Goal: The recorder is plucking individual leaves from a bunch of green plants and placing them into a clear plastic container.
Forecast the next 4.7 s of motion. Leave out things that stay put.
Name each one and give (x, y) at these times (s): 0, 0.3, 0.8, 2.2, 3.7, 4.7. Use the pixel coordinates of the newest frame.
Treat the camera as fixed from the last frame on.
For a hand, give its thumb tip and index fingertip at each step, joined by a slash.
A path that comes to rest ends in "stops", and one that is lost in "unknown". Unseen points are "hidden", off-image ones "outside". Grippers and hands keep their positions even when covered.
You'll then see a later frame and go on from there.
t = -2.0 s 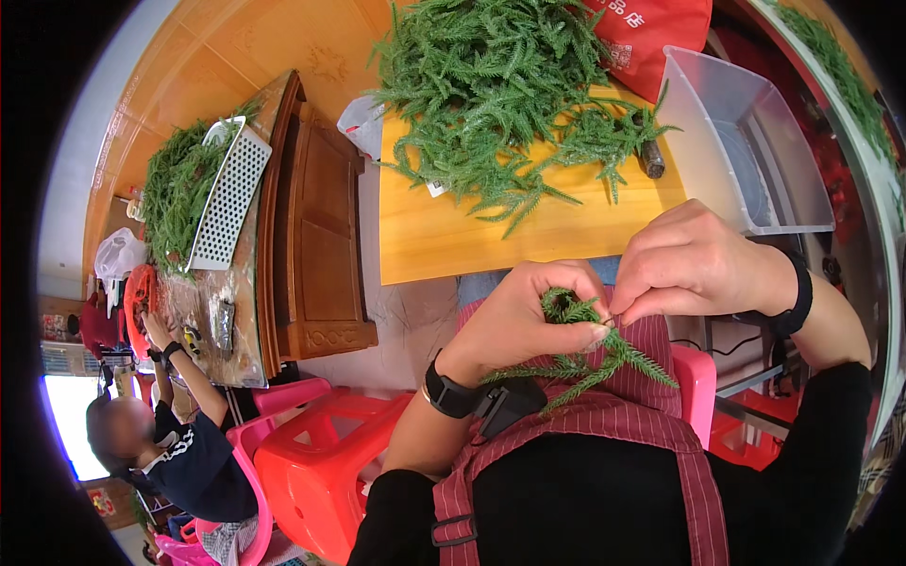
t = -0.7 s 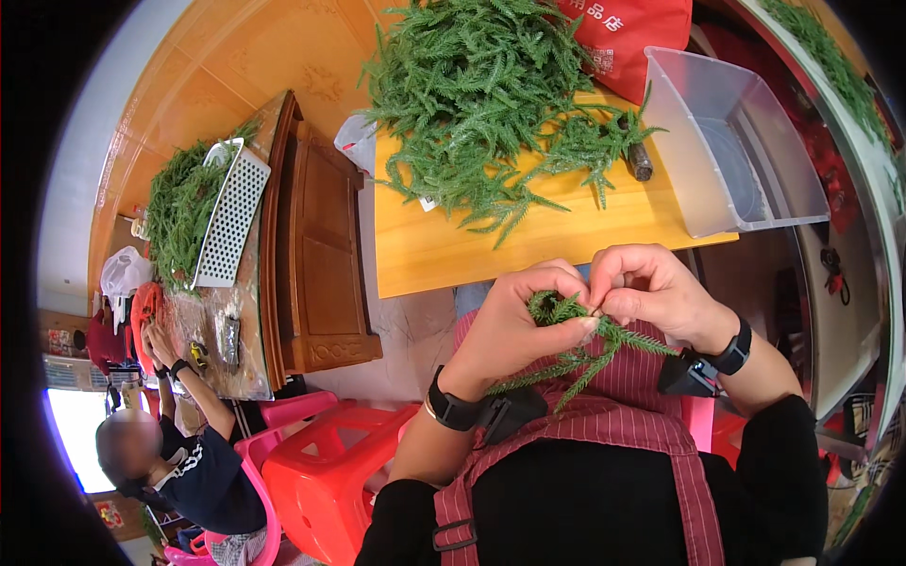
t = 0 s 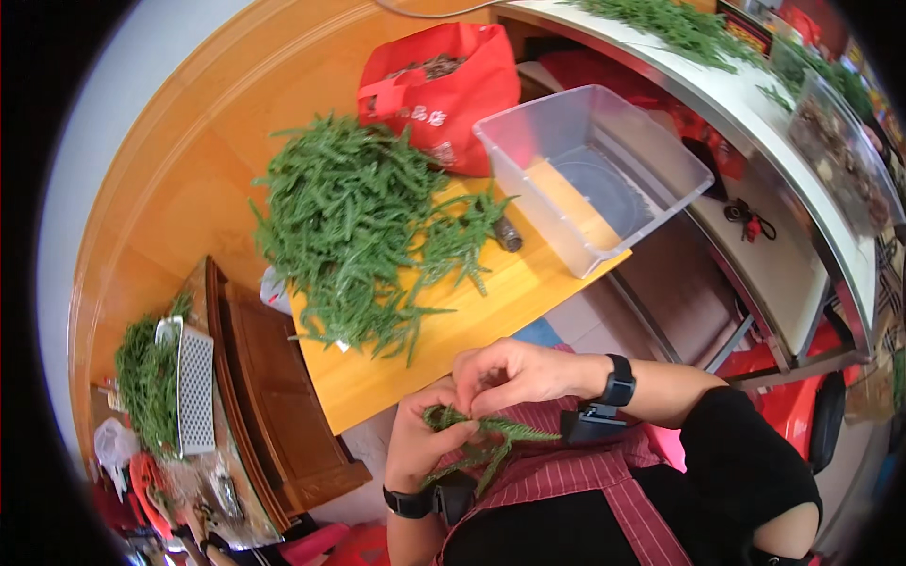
green pine sprig with pine cone: (478, 432) (479, 429) (458, 393) stops
left hand: (479, 429)/(470, 415) (476, 425)/(470, 412) (460, 384)/(451, 378) (467, 395)/(459, 386) stops
right hand: (475, 412)/(464, 408) (476, 411)/(470, 409) (469, 371)/(463, 368) (462, 376)/(458, 370) (470, 376)/(461, 379) (470, 374)/(458, 375)

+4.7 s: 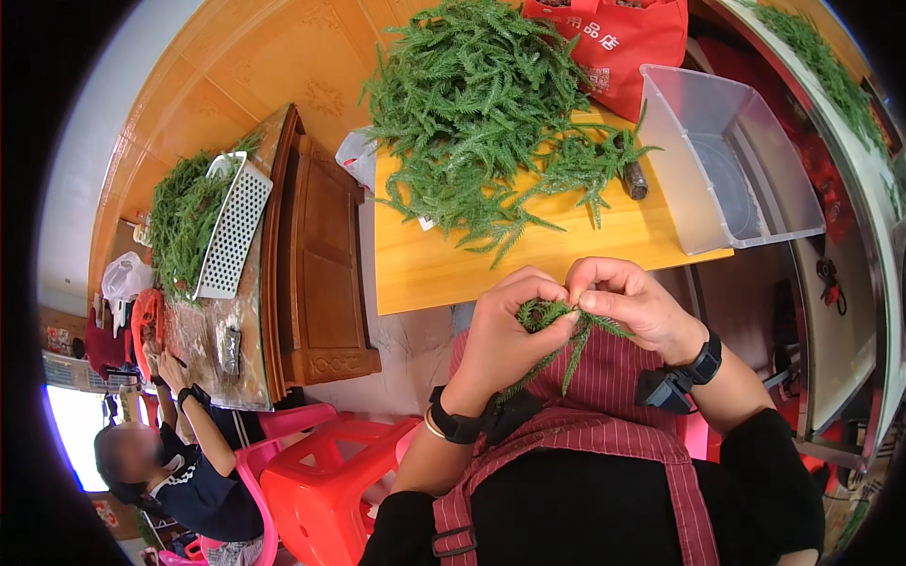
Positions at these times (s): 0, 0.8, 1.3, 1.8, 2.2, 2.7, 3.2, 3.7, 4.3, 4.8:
green pine sprig with pine cone: (558, 318) (560, 307) (566, 305) (566, 299) (567, 308) (577, 304) (579, 300) (580, 308) (579, 317) (581, 316)
left hand: (569, 319)/(561, 304) (577, 321)/(558, 288) (569, 319)/(565, 295) (560, 327)/(572, 305) (561, 332)/(587, 324) (575, 337)/(581, 318) (575, 322)/(573, 312) (585, 326)/(567, 304) (589, 335)/(575, 314) (588, 331)/(580, 312)
right hand: (587, 298)/(571, 295) (581, 290)/(578, 286) (588, 295)/(590, 289) (598, 319)/(600, 308) (601, 330)/(605, 316) (606, 333)/(610, 319) (608, 328)/(613, 317) (604, 317)/(601, 284) (598, 323)/(599, 299) (596, 322)/(600, 304)

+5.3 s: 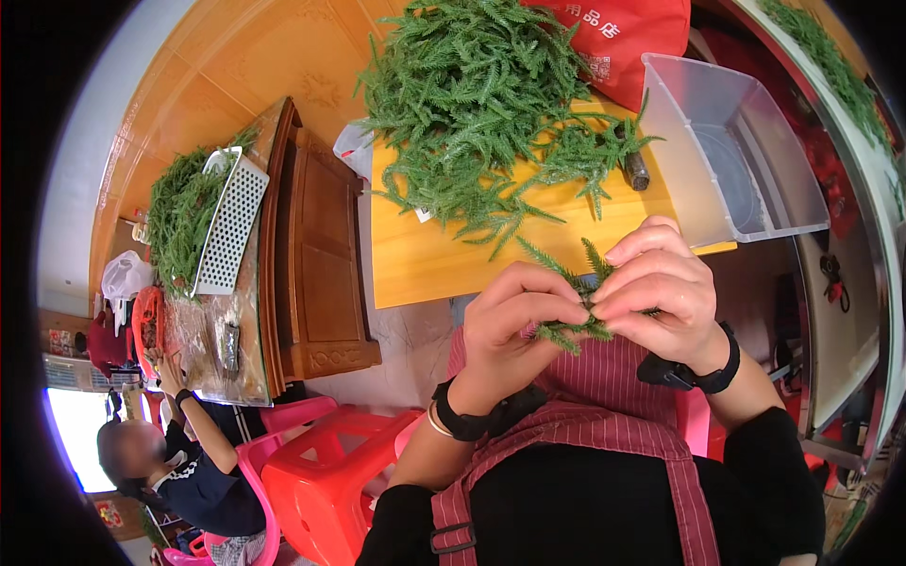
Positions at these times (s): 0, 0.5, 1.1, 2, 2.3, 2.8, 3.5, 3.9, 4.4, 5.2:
green pine sprig with pine cone: (583, 306) (589, 304) (592, 302) (571, 303) (569, 301) (565, 298) (564, 301) (575, 308) (574, 314) (578, 327)
left hand: (584, 329)/(583, 311) (580, 332)/(587, 324) (582, 336)/(597, 324) (591, 317)/(576, 292) (589, 314)/(575, 289) (585, 308)/(571, 288) (573, 304)/(565, 282) (563, 296)/(554, 273) (570, 306)/(556, 270) (585, 338)/(557, 276)
right hand: (597, 325)/(606, 310) (603, 341)/(610, 330) (612, 336)/(628, 316) (604, 297)/(602, 287) (599, 298)/(602, 287) (596, 291)/(594, 280) (606, 275)/(583, 266) (592, 277)/(582, 275) (595, 295)/(590, 288) (604, 325)/(607, 313)

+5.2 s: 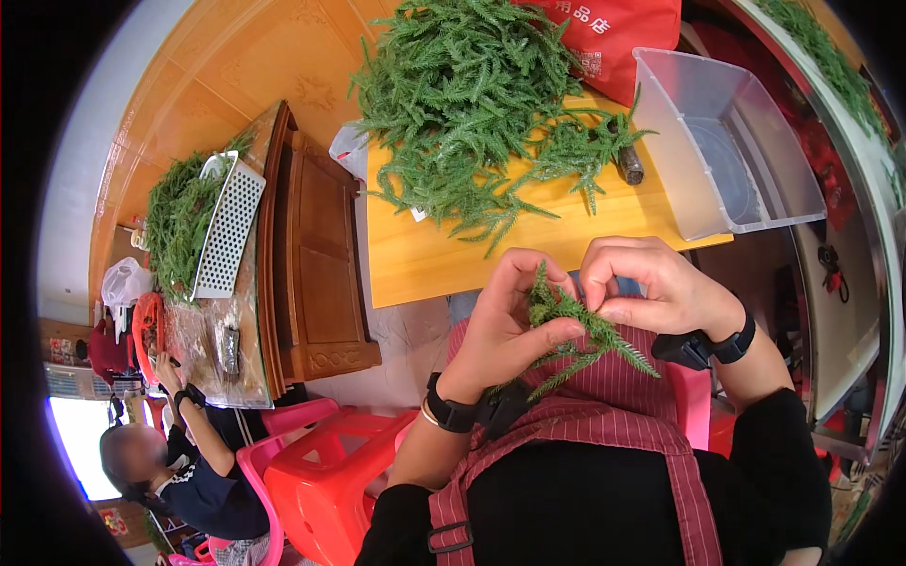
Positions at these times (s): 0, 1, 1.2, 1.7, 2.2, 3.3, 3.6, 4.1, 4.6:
green pine sprig with pine cone: (573, 320) (574, 301) (572, 300) (573, 309) (572, 305) (561, 307) (561, 307) (557, 301) (552, 302)
left hand: (581, 332)/(550, 270) (567, 339)/(586, 331) (566, 338)/(587, 332) (572, 338)/(582, 326) (565, 341)/(577, 327) (580, 317)/(555, 288) (586, 326)/(555, 294) stops
right hand: (599, 318)/(601, 306) (598, 317)/(609, 308) (596, 317)/(608, 311) (602, 324)/(607, 319) (598, 318)/(603, 303) (578, 309)/(582, 297) stops

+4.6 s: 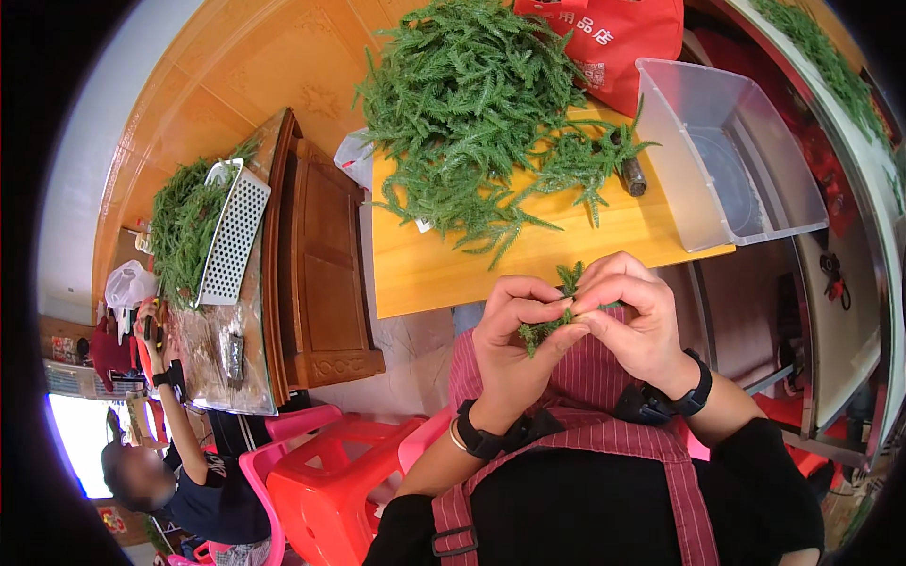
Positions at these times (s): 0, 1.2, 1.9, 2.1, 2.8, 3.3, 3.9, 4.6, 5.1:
green pine sprig with pine cone: (553, 317) (557, 307) (438, 272) (429, 268) (430, 264) (432, 261) (425, 263) stops
branched green pine sprig: (498, 226) (498, 226) (498, 226) (498, 226) (515, 226) (545, 177) (550, 212) (542, 242) (550, 243)
left hand: (583, 332)/(562, 312) (582, 332)/(574, 310) (436, 247)/(432, 251) (414, 246)/(411, 242) (430, 274)/(420, 262) (447, 281)/(433, 268) (527, 242)/(519, 222) (541, 272)/(535, 240) (517, 267)/(525, 249)
right hand: (578, 319)/(579, 311) (590, 316)/(594, 301) (606, 286)/(601, 257) (569, 271)/(563, 237) (550, 246)/(549, 225) (558, 192)/(557, 186) (575, 214)/(563, 223) (568, 262)/(554, 217) (581, 240)/(563, 223)

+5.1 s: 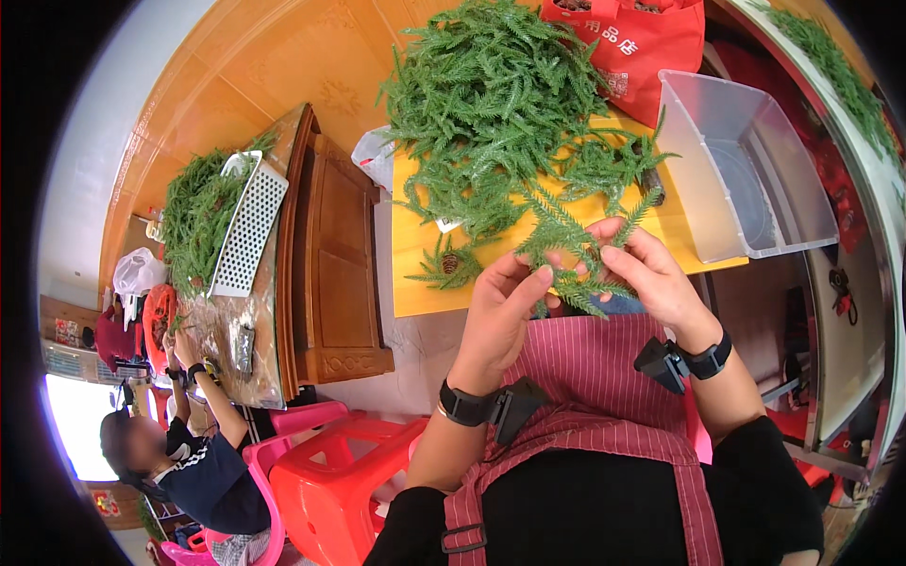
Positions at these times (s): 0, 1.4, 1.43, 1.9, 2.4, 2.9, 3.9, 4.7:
branched green pine sprig: (578, 250) (582, 269) (582, 269) (583, 272) (584, 279) (583, 280) (577, 290) (575, 292)
left hand: (542, 272)/(550, 254) (568, 301)/(564, 284) (568, 301)/(564, 284) (564, 308)/(553, 293) (560, 313)/(554, 301) (551, 300)/(540, 271) (549, 286)/(539, 258) (557, 293)/(540, 254)
right hand: (605, 249)/(587, 231) (598, 291)/(583, 232) (599, 289)/(584, 235) (608, 280)/(602, 256) (613, 297)/(616, 276) (610, 278)/(615, 267) (596, 291)/(604, 268) (597, 281)/(596, 267)

